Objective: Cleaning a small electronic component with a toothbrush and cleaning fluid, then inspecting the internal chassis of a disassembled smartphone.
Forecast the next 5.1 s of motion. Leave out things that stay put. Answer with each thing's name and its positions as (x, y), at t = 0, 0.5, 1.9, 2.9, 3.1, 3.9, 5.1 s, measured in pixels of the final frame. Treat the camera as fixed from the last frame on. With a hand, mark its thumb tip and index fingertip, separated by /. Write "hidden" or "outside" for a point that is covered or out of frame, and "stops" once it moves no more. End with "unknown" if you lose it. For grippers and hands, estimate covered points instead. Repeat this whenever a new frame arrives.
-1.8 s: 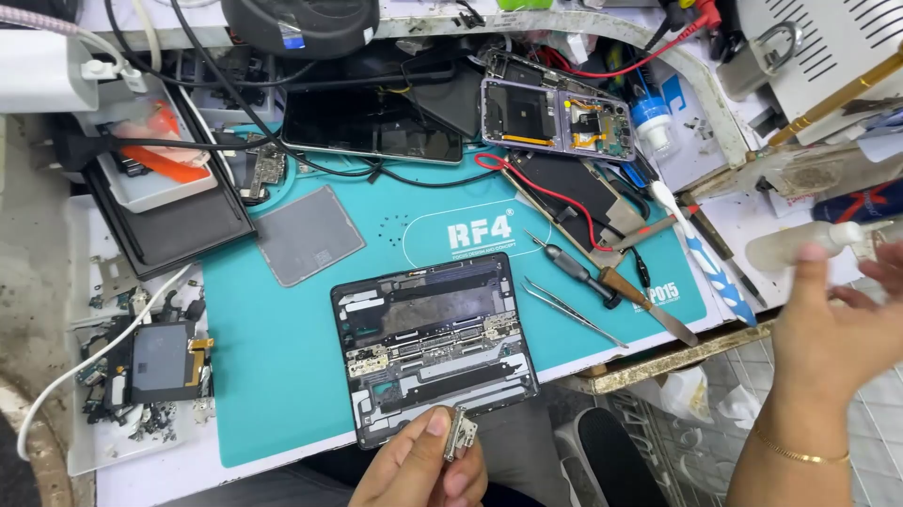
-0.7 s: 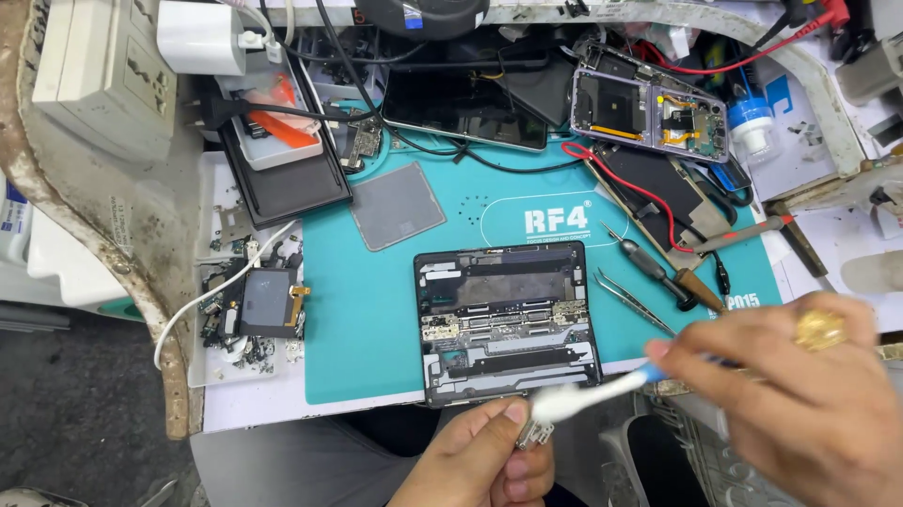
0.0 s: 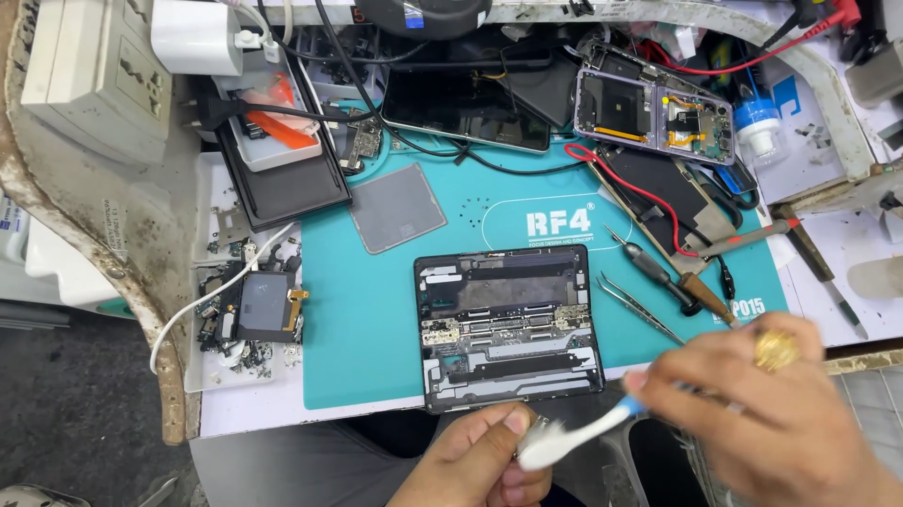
blue and white toothbrush: (621, 411) (616, 408) (668, 474) (646, 471) (631, 490) (638, 415) (610, 463)
left hand: (529, 414)/(522, 453) (529, 418)/(521, 455) (525, 431)/(531, 396) (537, 426)/(530, 408) (550, 438)/(543, 430) (536, 454)/(535, 456) (525, 426)/(521, 434)
right hand: (706, 397)/(640, 387) (687, 380)/(628, 378) (564, 431)/(566, 413) (555, 423)/(542, 417) (570, 436)/(547, 404) (567, 420)/(562, 449) (544, 422)/(556, 435)

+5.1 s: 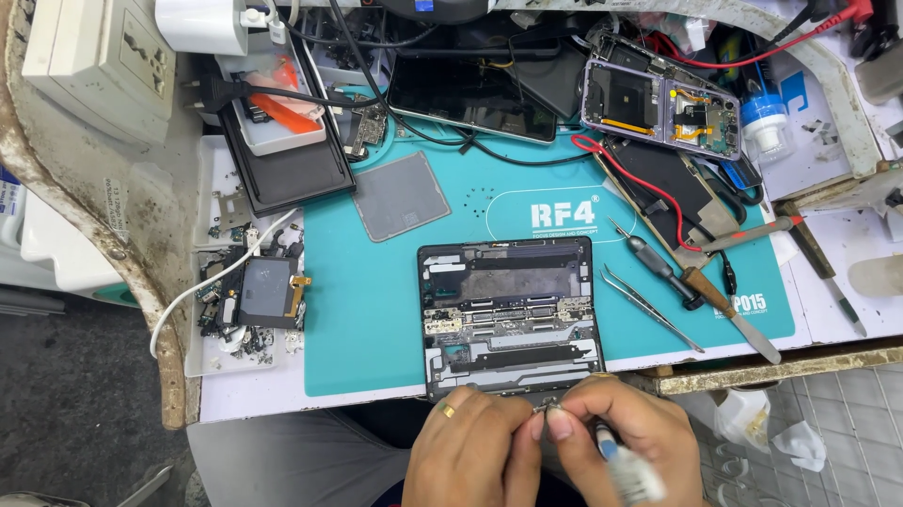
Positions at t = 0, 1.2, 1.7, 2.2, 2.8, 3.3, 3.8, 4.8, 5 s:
blue and white toothbrush: (615, 455) (649, 384) outside outside (731, 455) (744, 464) (773, 444) (812, 400) (820, 391)
small metal hinge component: (546, 406) (550, 412) (541, 426) (547, 417) (564, 441) (571, 445) (581, 452) (524, 397) (533, 390)
translucent needle-tip fluid bottle: (878, 276) (878, 276) (878, 276) (850, 341) (740, 356) (741, 348) (755, 337) (897, 288) (897, 288)
left hand: (534, 415)/(529, 423) (535, 412)/(536, 433) (530, 417)/(524, 447) (533, 413)/(525, 450) (552, 437)/(544, 470) (556, 444)/(554, 473) (567, 452)/(566, 480) (509, 395)/(514, 418) (514, 390)/(517, 411)
right hand: (551, 412)/(562, 426) (594, 412)/(576, 418) outside (799, 346)/(882, 284) (736, 395)/(706, 360) (762, 396)/(716, 367) (748, 379)/(743, 344) unknown

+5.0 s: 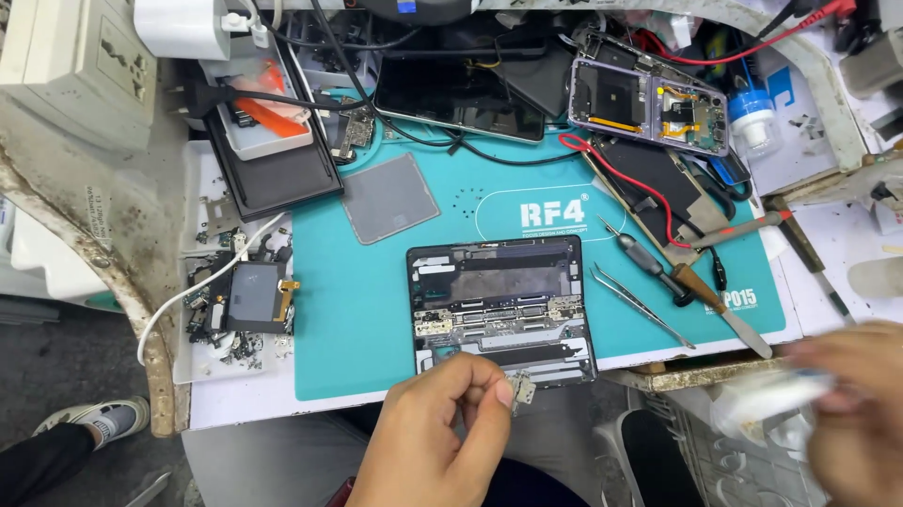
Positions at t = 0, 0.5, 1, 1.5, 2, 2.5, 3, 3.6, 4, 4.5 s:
blue and white toothbrush: (804, 386) (604, 379) (600, 372) (611, 392) (564, 172) (533, 234) (646, 255) (623, 316) (603, 421) (602, 455)
small metal hinge component: (519, 390) (524, 414) (532, 411) (540, 408) (526, 297) (515, 214) stops
black foldable phone chassis: (501, 314) (501, 314) (501, 314) (501, 314) (494, 321) (500, 321) (504, 327) (496, 344) (486, 325) (484, 342)
left hand: (502, 391)/(505, 412) (514, 408)/(514, 430) (515, 411)/(515, 433) (524, 408)/(524, 418) (444, 408)/(439, 385) (483, 421)/(489, 410) (464, 382)/(477, 330) (440, 362)/(466, 323) (470, 395)/(441, 328) (422, 410)/(409, 307)
right hand: (778, 390)/(743, 354) (639, 354)/(612, 349) (636, 358)/(605, 354) (557, 407)/(557, 390) (560, 195)/(566, 206) (529, 256)/(563, 251) (607, 295)/(591, 298) (598, 367)/(589, 313) (547, 375)/(572, 335) (558, 387)/(576, 345)

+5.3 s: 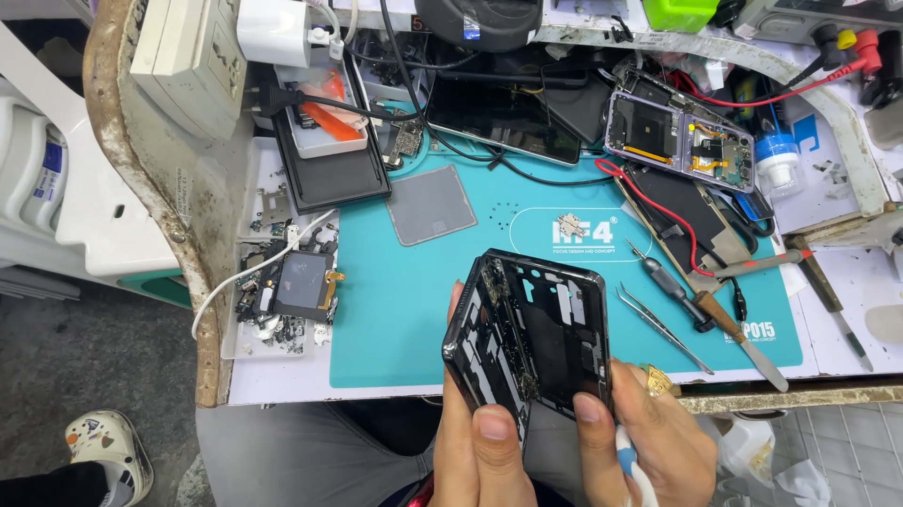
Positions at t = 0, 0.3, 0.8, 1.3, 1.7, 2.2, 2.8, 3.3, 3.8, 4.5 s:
blue and white toothbrush: (629, 465) (726, 422) (764, 421) (743, 382) (703, 389) (698, 456) (643, 482) (610, 486) (573, 491) (620, 482)
black foldable phone chassis: (522, 341) (536, 345) (545, 363) (544, 373) (528, 361) (527, 353) (527, 360) (525, 361) (527, 340) (552, 407)
left hand: (502, 412)/(461, 335) (456, 382)/(451, 306) (442, 385)/(452, 318) (430, 381)/(440, 325) (434, 365)/(444, 308) (504, 382)/(479, 312) (486, 431)/(464, 314) (510, 434)/(473, 309) (531, 420)/(487, 293) (523, 445)/(502, 331)
right hand: (585, 391)/(605, 356) (632, 376)/(653, 331) (641, 394)/(634, 333) (639, 406)/(615, 351) (619, 422)/(587, 375) (584, 423)/(577, 383) (570, 419)/(576, 385) (554, 455)/(527, 388) (540, 441)/(517, 428) (564, 466)/(546, 371)

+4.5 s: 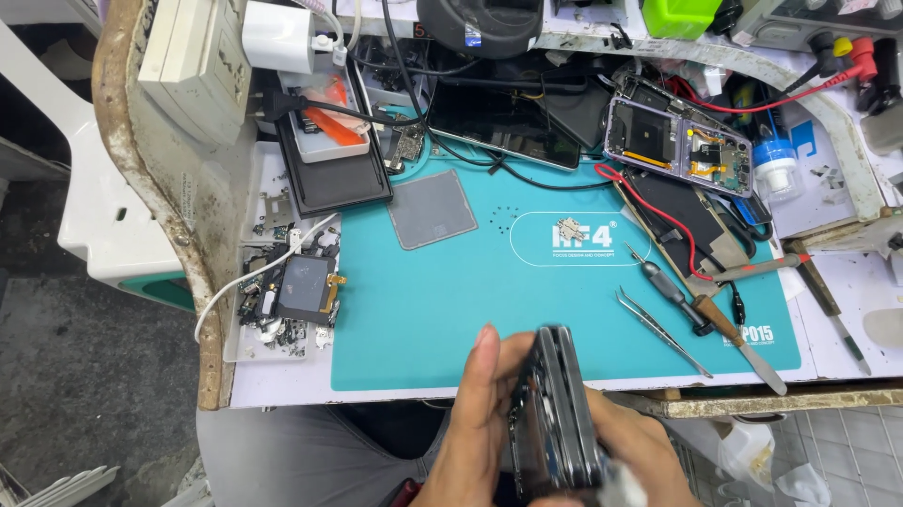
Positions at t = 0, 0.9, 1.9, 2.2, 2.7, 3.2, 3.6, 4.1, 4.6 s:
blue and white toothbrush: (618, 486) hidden (632, 496) (700, 495) (733, 488) (716, 461) (660, 487) (612, 499) outside
black foldable phone chassis: (550, 411) (538, 433) (551, 411) (531, 416) (538, 417) (538, 417) (528, 389) (531, 389) (517, 383)
left hand: (520, 449)/(500, 336) (514, 434)/(526, 358) (532, 470)/(496, 346) (470, 439)/(503, 382) (462, 431)/(502, 379) (457, 421)/(497, 368) (500, 415)/(493, 347) (494, 460)/(480, 345) (508, 455)/(470, 333)
right hand: (562, 470)/(545, 375) (531, 475)/(533, 380) (605, 450)/(609, 366) (632, 447)/(644, 361) (643, 445)/(649, 357) (620, 440)/(617, 356) (562, 441)/(568, 384) (553, 431)/(562, 394) (537, 450)/(555, 394)

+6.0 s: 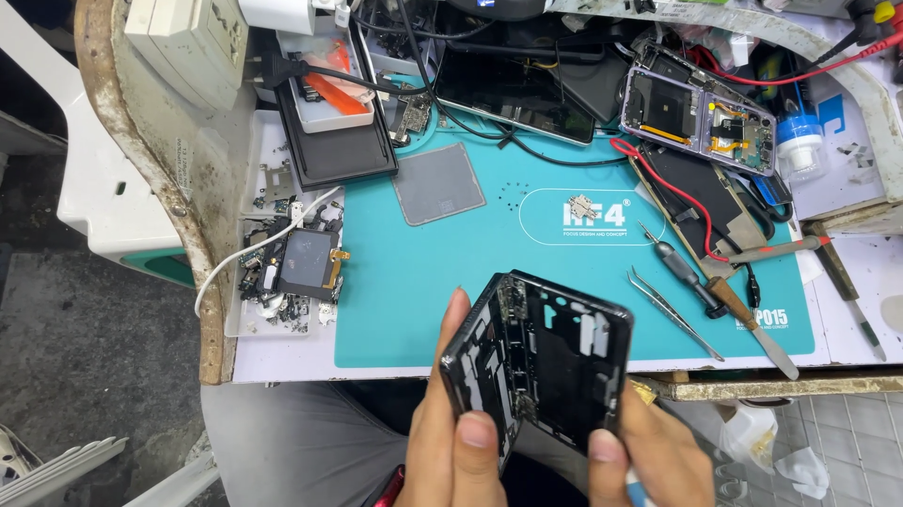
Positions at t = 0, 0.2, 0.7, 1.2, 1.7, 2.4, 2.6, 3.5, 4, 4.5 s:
blue and white toothbrush: (638, 494) (728, 480) (758, 463) (758, 441) (729, 462) (753, 481) (712, 494) (688, 493) (721, 490) (755, 487)
black foldable phone chassis: (531, 363) (538, 370) (544, 381) (544, 390) (542, 386) (572, 364) (570, 361) (593, 355) (583, 347) (572, 336)
left hand: (477, 404)/(456, 303) (459, 389)/(472, 297) (457, 342)/(469, 273) (445, 312)/(458, 265) (430, 360)/(443, 314) (563, 454)/(533, 379) (546, 437)/(521, 384) (534, 451)/(542, 375) (525, 444)/(546, 385) (491, 409)/(530, 400)
right hand: (607, 438)/(608, 369) (637, 426)/(623, 362) (605, 409)/(583, 357) (597, 396)/(564, 361) (627, 438)/(585, 414) (625, 439)/(602, 441) (606, 437)/(592, 437) (605, 423)/(598, 407) (617, 426)/(600, 419) (634, 430)/(612, 435)

